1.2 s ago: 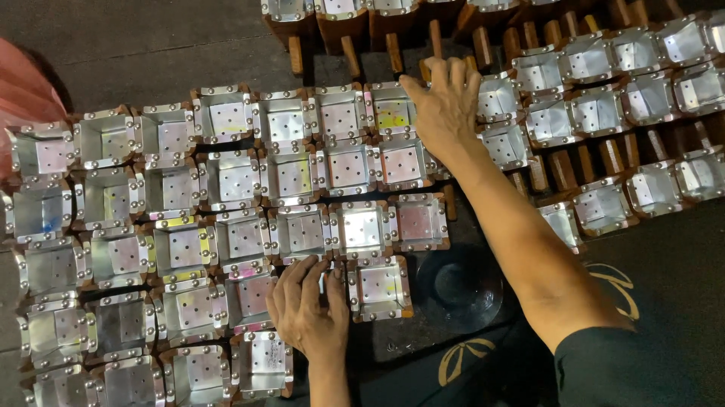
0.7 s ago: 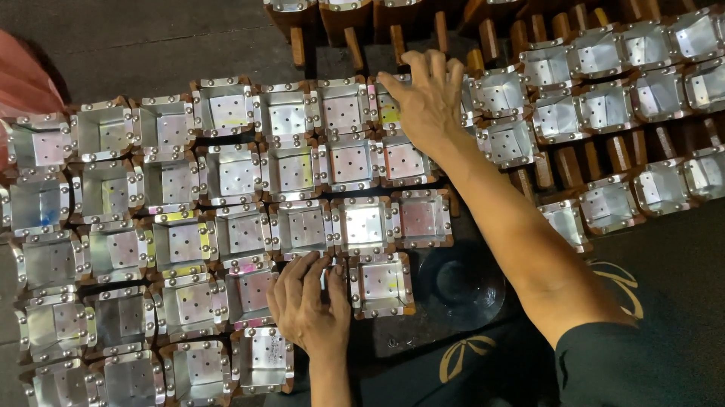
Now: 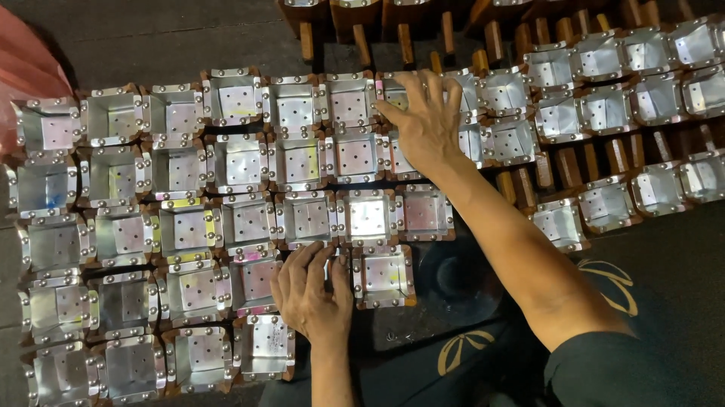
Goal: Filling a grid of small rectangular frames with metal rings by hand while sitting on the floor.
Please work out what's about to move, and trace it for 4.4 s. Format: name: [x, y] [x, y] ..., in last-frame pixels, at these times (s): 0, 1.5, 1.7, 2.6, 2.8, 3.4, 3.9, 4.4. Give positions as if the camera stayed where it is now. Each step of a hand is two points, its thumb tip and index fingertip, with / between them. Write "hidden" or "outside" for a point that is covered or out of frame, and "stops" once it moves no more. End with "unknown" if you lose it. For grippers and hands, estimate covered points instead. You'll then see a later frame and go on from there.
right hand: [417, 113]/[375, 101] [422, 136]/[394, 123] [400, 115]/[372, 100] [398, 99]/[365, 79] [380, 89]/[349, 73] [351, 86]/[330, 74] [344, 102]/[317, 97] [366, 110]/[342, 111]

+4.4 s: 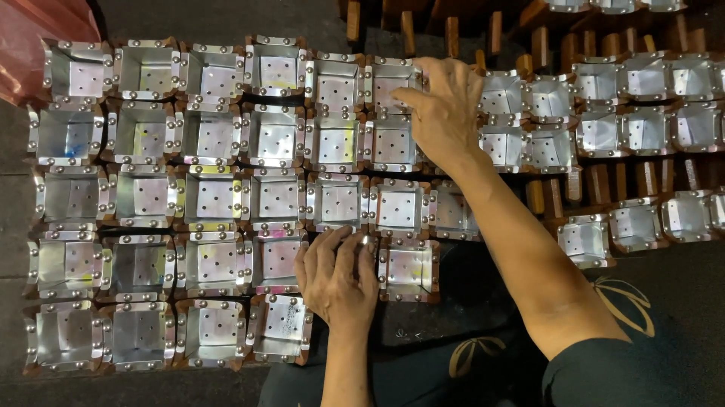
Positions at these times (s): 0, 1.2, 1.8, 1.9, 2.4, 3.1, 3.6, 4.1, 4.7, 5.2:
right hand: [415, 96]/[391, 94] [441, 127]/[411, 124] [411, 122]/[387, 121] [411, 121]/[390, 120] [392, 137]/[369, 131] [414, 161]/[383, 159] [435, 177]/[404, 171] [452, 166]/[425, 153] [445, 174]/[415, 167] [504, 246]/[472, 238]

